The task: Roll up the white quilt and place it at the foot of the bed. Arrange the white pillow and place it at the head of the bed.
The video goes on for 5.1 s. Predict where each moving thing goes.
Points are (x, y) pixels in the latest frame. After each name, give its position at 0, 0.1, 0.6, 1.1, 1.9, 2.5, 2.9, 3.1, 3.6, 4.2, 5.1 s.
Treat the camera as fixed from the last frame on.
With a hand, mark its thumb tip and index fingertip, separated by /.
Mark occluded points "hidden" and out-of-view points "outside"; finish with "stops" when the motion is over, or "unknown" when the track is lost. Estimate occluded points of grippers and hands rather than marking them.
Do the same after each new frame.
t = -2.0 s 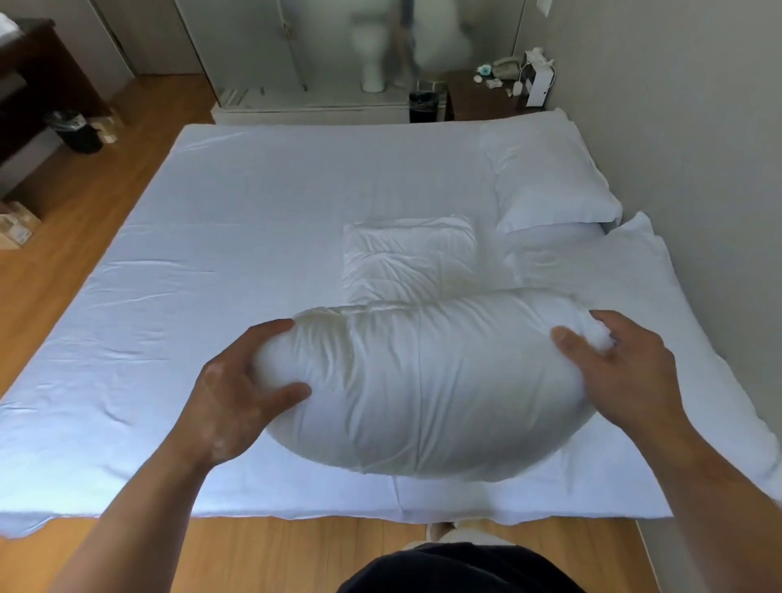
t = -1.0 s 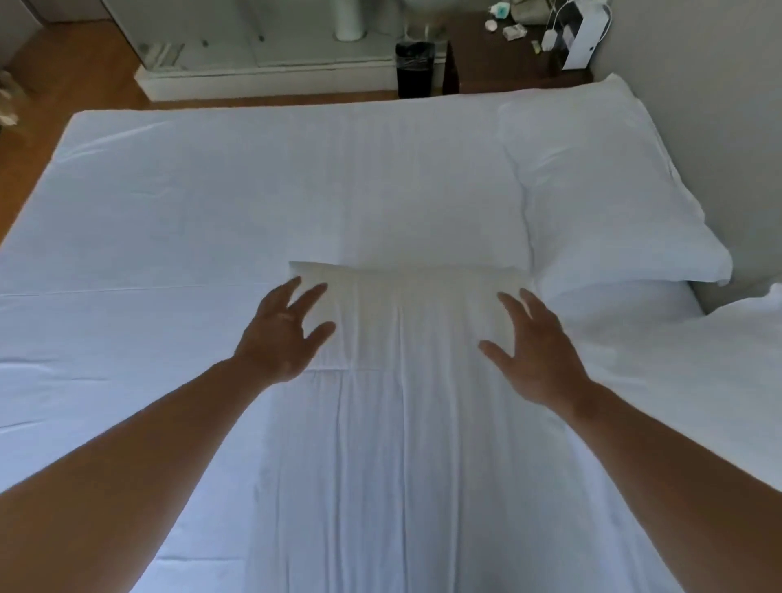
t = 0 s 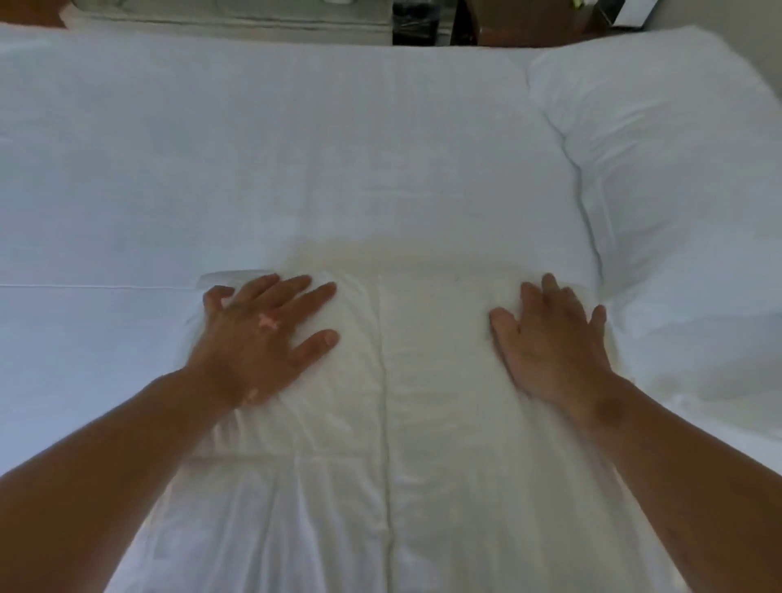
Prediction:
white folded quilt: (397, 446) (394, 448) (396, 471) (421, 566) outside outside outside outside outside (405, 541) outside
left hand: (331, 325)/(327, 281) (332, 339)/(330, 294) (326, 326)/(313, 289) outside/(352, 537) outside unknown
right hand: (497, 309)/(515, 288) (489, 325)/(493, 285) (494, 323)/(507, 291) outside/(488, 551) outside outside outside outside outside (479, 394)/(502, 339) outside

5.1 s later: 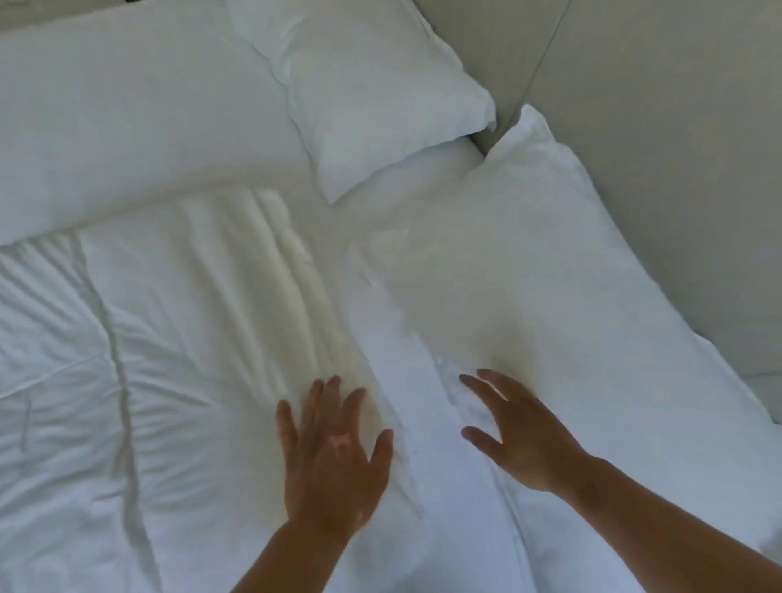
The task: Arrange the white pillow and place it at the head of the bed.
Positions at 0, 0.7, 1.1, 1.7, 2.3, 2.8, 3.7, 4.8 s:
white folded quilt: (159, 403) (159, 403) (159, 403) (159, 403) (159, 403) (159, 403) (199, 411) (201, 398)
white pillow: (580, 342) (576, 347) (633, 408) outside outside outside stops
left hand: (389, 435)/(362, 402) (564, 398)/(495, 364) (650, 448)/(582, 387) unknown
right hand: (466, 428)/(466, 374) (622, 348)/(643, 307) (679, 407)/(700, 354) unknown

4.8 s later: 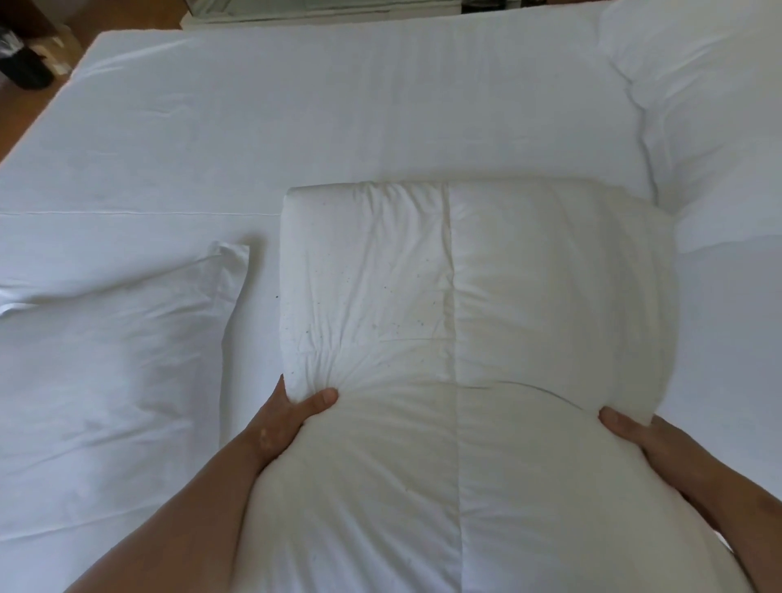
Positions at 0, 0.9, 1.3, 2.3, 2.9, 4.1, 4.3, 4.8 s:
white folded quilt: (464, 403) (474, 463) outside outside outside outside outside outside
left hand: (338, 391)/(326, 368) (325, 460)/(317, 441) outside outside outside outside outside outside
right hand: (613, 430)/(582, 411) (658, 568)/(641, 494) outside outside outside outside outside outside

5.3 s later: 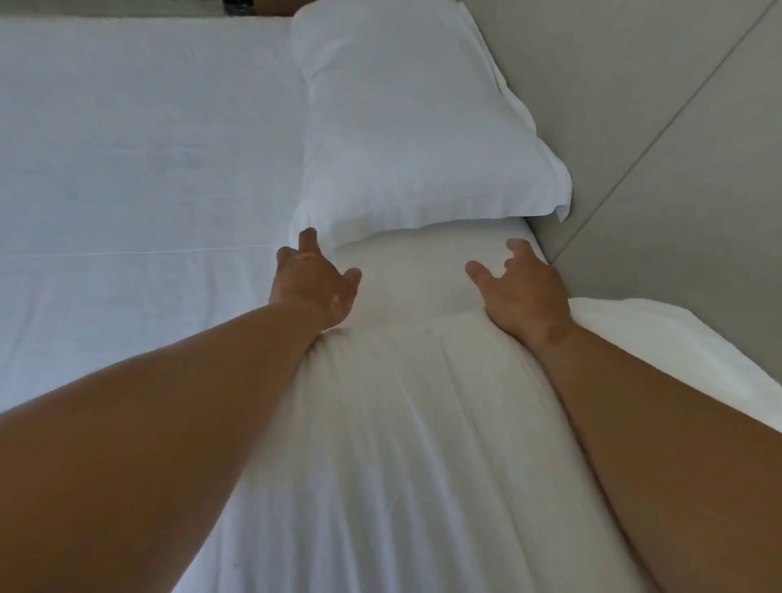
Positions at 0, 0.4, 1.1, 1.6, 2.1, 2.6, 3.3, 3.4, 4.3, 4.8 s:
white pillow: (422, 122) (433, 150) (422, 161) (405, 130) hidden hidden (650, 515) outside hidden hidden
left hand: (353, 267)/(309, 237) (337, 233)/(304, 196) (333, 266)/(330, 273) (338, 243)/(323, 218) unknown
right hand: (470, 263)/(506, 244) (449, 283)/(454, 289) (537, 180)/(519, 211) (516, 177)/(539, 163) unknown

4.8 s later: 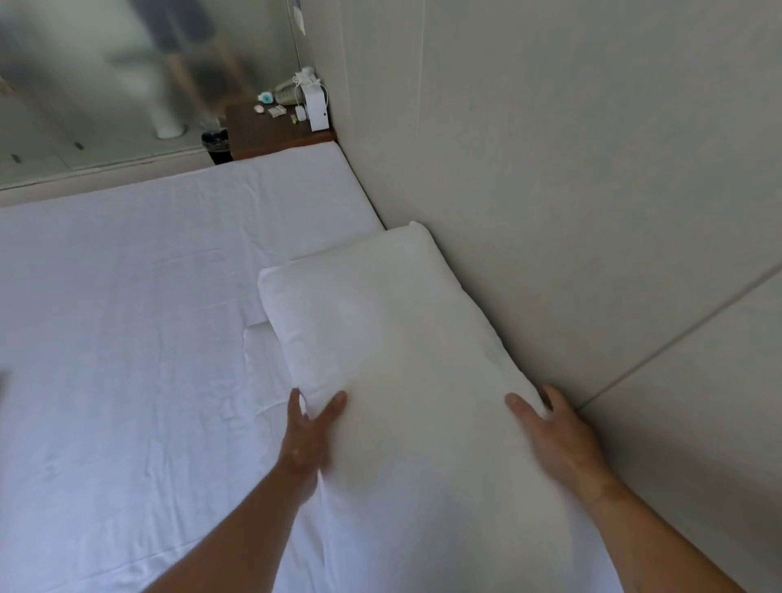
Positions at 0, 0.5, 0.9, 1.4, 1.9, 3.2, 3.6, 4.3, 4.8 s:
white pillow: hidden hidden outside outside outside outside outside (107, 487) (431, 379)
white pillow: (422, 410) (435, 394) (425, 407) (415, 452) (483, 367) (483, 367) (483, 367) (483, 367) hidden
left hand: (354, 396)/(304, 385) (393, 352)/(342, 325) (379, 495)/(335, 467) outside outside outside outside outside (377, 442)/(315, 371)
right hand: (508, 395)/(533, 391) (507, 398)/(522, 384) (449, 431)/(463, 389) outside/(429, 529) outside outside outside outside/(0, 369) (512, 335)/(540, 332)

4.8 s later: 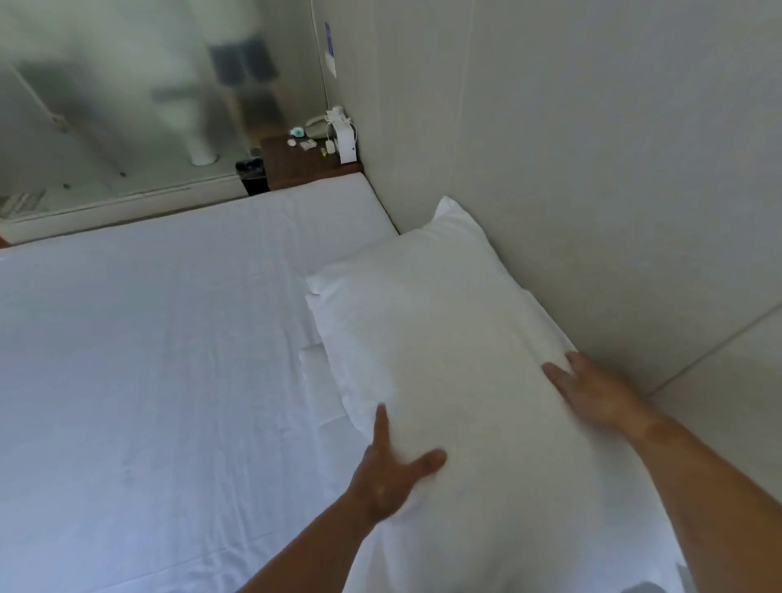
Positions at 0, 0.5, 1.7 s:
white pillow: (470, 397) (467, 399) (471, 419)
left hand: (451, 447)/(388, 392) (472, 448)/(419, 408) (457, 556)/(403, 482)
right hand: (545, 364)/(566, 360) (549, 359)/(555, 377) (535, 443)/(565, 415)

